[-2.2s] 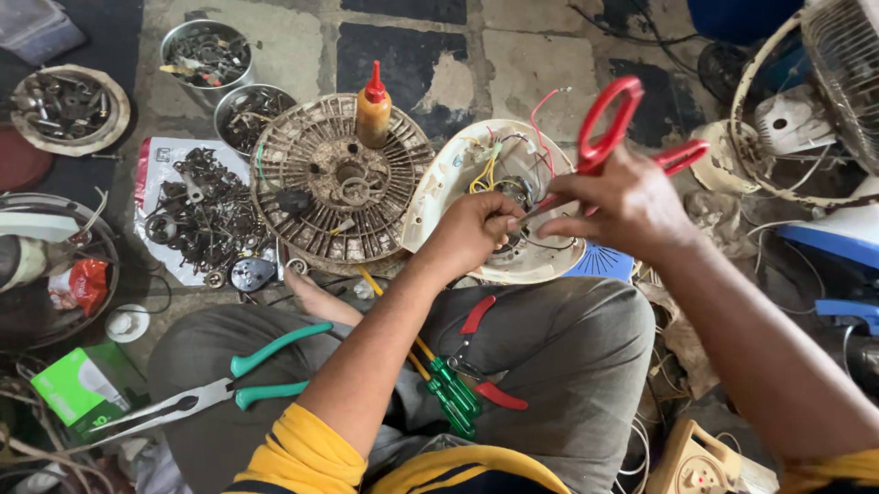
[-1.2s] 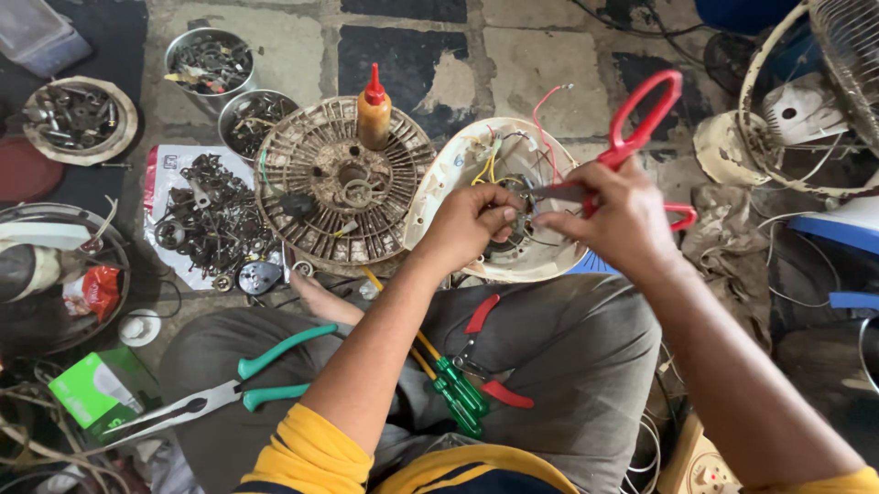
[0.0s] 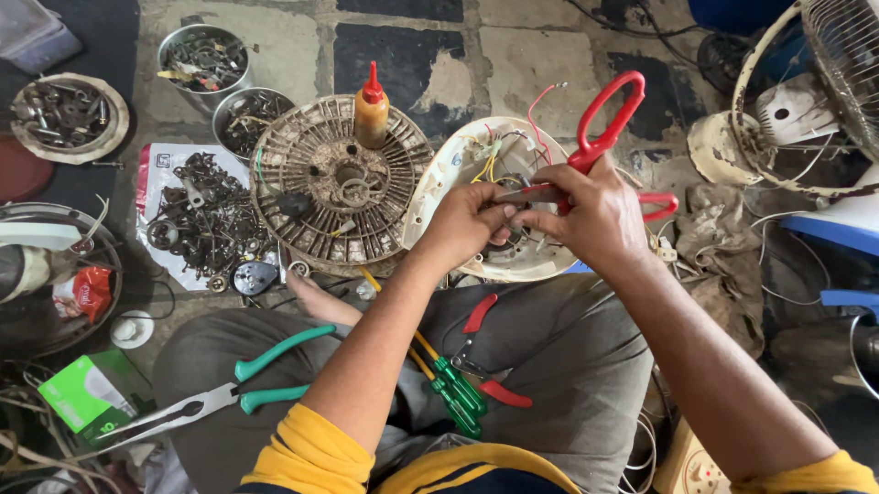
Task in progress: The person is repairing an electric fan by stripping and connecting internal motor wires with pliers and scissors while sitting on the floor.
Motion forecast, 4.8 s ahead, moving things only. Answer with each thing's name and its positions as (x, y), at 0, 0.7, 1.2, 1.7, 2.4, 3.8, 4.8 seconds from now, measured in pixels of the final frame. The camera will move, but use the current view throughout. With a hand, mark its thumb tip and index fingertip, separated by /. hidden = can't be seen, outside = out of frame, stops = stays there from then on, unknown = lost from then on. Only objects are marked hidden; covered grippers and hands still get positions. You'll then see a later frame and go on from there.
red-handled scissors: (577, 181) (590, 183) (619, 168) (573, 176) (586, 229) (596, 201) (589, 244)
left hand: (512, 208)/(520, 209) (506, 200)/(514, 196) (485, 179)/(495, 182) (490, 186)/(500, 187) (533, 211)/(529, 206) (518, 199)/(523, 195) (544, 219)/(540, 213)
right hand: (520, 225)/(542, 175) (525, 213)/(560, 183) (562, 181)/(585, 159) (531, 191)/(538, 166) (544, 218)/(554, 221) (556, 205)/(567, 182) (557, 230)/(558, 231)

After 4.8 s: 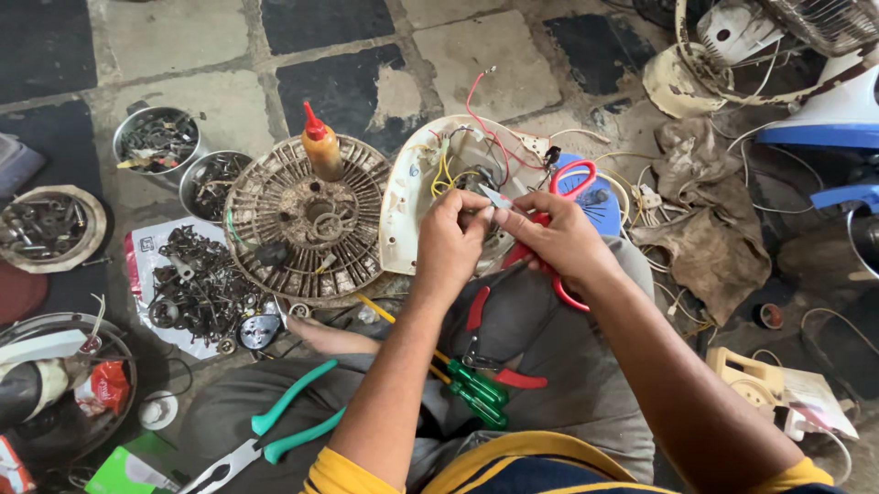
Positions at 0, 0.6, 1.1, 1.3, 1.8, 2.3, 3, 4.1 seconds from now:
red-handled scissors: (538, 222) (556, 157) (612, 132) (667, 195) (642, 307) (610, 316) (599, 331) (599, 331)
left hand: (488, 210)/(483, 205) (464, 196)/(470, 183) (462, 197)/(468, 177) (463, 191)/(464, 184) (402, 170)/(402, 172) outside (436, 243)/(433, 208) (440, 209)/(433, 211)
right hand: (503, 217)/(509, 217) (513, 185)/(509, 159) (556, 154)/(560, 131) (610, 229)/(620, 227) (617, 315)/(636, 267) (596, 314)/(617, 273) (615, 349)/(630, 290) (608, 337)/(606, 302)

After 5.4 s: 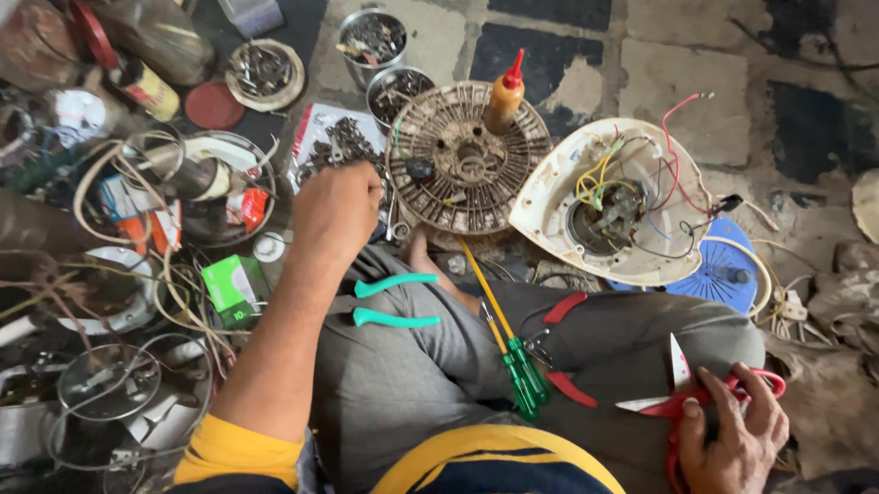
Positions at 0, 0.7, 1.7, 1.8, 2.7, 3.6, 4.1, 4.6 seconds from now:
short yellow wire with white sleeve: (453, 200) (453, 200) (453, 200) (453, 200) (453, 200) (446, 192) (448, 183) (523, 303)
left hand: (380, 187)/(375, 189) (348, 165)/(367, 147) (393, 144)/(391, 134) (393, 146)/(391, 136) (387, 187)/(383, 156) (433, 193)/(434, 193) (442, 194)/(439, 192) (511, 313)/(514, 300)
right hand: (689, 401)/(704, 378) (696, 406)/(707, 390) (678, 411)/(692, 388) (676, 411)/(691, 387) (677, 402)/(692, 376) (679, 406)/(689, 379) (685, 399)/(701, 376) (541, 315)/(547, 291)

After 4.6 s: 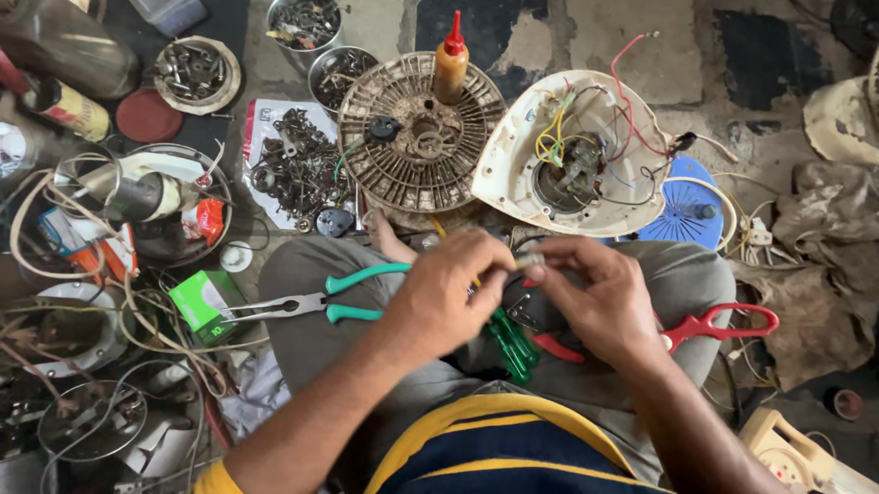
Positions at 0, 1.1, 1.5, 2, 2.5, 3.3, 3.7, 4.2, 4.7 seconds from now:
short yellow wire with white sleeve: (514, 265) (449, 302) (482, 320) (591, 262) (685, 275) (856, 300) (866, 316) outside hidden
short green wire: hidden hidden hidden hidden hidden hidden hidden (527, 304) (543, 281)
left hand: (503, 279)/(504, 265) (444, 313)/(436, 308) (471, 343)/(463, 336) (351, 320)/(358, 305) (493, 345)/(485, 348) (527, 348)/(513, 346) (534, 359)/(533, 351) (519, 324)/(534, 305) (536, 289)/(540, 272)
right hand: (533, 274)/(535, 249) (557, 308)/(550, 294) (503, 326)/(501, 336) (610, 272)/(610, 289) outside (863, 313)/(872, 302) outside outside (656, 264)/(651, 241)

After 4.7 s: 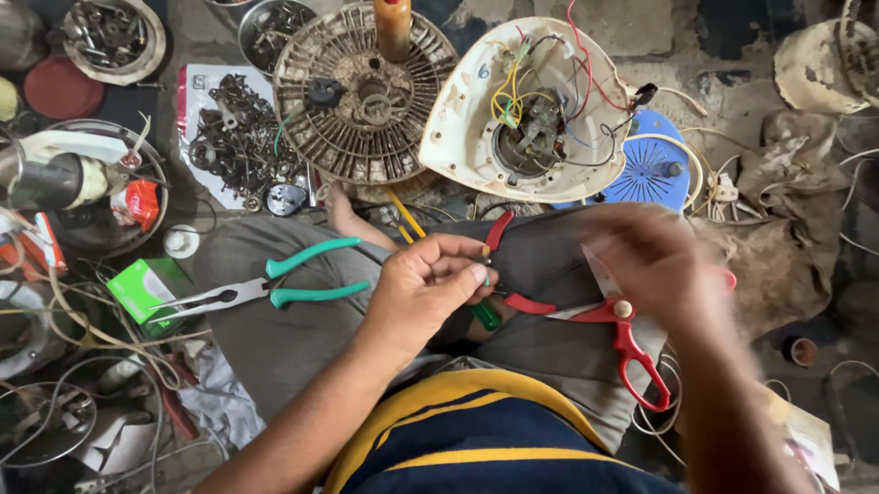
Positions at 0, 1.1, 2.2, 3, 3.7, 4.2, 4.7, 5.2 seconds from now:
red-handled wire stripper: (503, 272) (503, 272) (543, 243) (524, 236) (559, 281) (543, 261) (501, 272) (484, 308)
short green wire: (485, 263) (474, 234) (473, 204) (479, 223) (508, 243) (478, 222) (439, 208) (422, 209)
left hand: (478, 273)/(483, 255) (460, 232)/(467, 232) (460, 214)/(468, 208) (479, 229)/(479, 223) (490, 245)/(497, 243) (464, 231)/(466, 221) (437, 220)/(443, 201) (417, 215)/(417, 199)
right hand: (599, 243)/(595, 219) (561, 323)/(568, 260) (516, 279)/(542, 219) (512, 271)/(535, 196) (594, 258)/(552, 238) (515, 286)/(534, 231) (491, 295)/(517, 228) (545, 292)/(565, 248)

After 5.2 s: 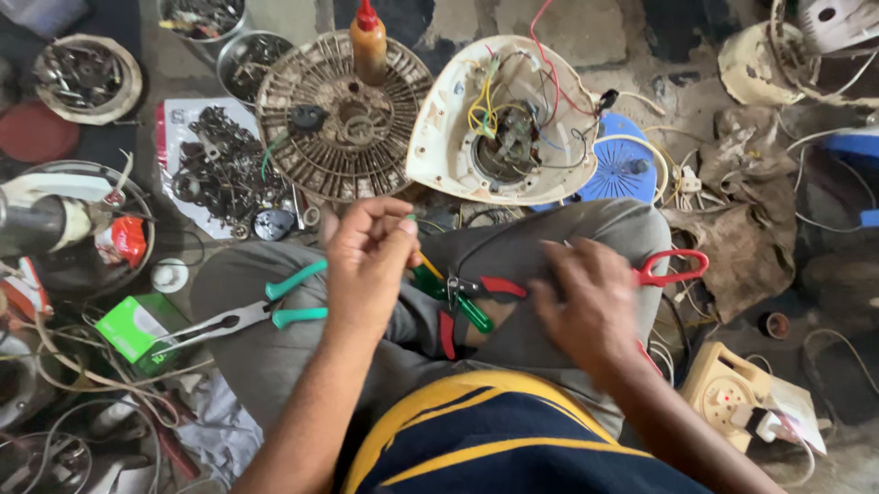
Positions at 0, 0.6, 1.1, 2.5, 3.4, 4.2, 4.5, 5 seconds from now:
red-handled scissors: (625, 288) (631, 275) (613, 206) (624, 257) (624, 225) (780, 189) (655, 244) (670, 251)
short green wire: (415, 217) (490, 218) (497, 236) (512, 245) (493, 243) (446, 230) (510, 231) (510, 248)
left hand: (411, 223)/(410, 208) (488, 223)/(489, 219) (509, 243)/(505, 230) (505, 268)/(511, 246) (481, 238)/(487, 240) (456, 234)/(461, 238) (502, 243)/(489, 235) (503, 260)/(496, 250)
right hand: (536, 286)/(550, 244) (593, 272)/(599, 251) (524, 250)/(549, 220) (534, 242)/(538, 252) (512, 253)/(516, 212) (761, 161)/(717, 169) (570, 224)/(568, 214) (524, 248)/(521, 251)

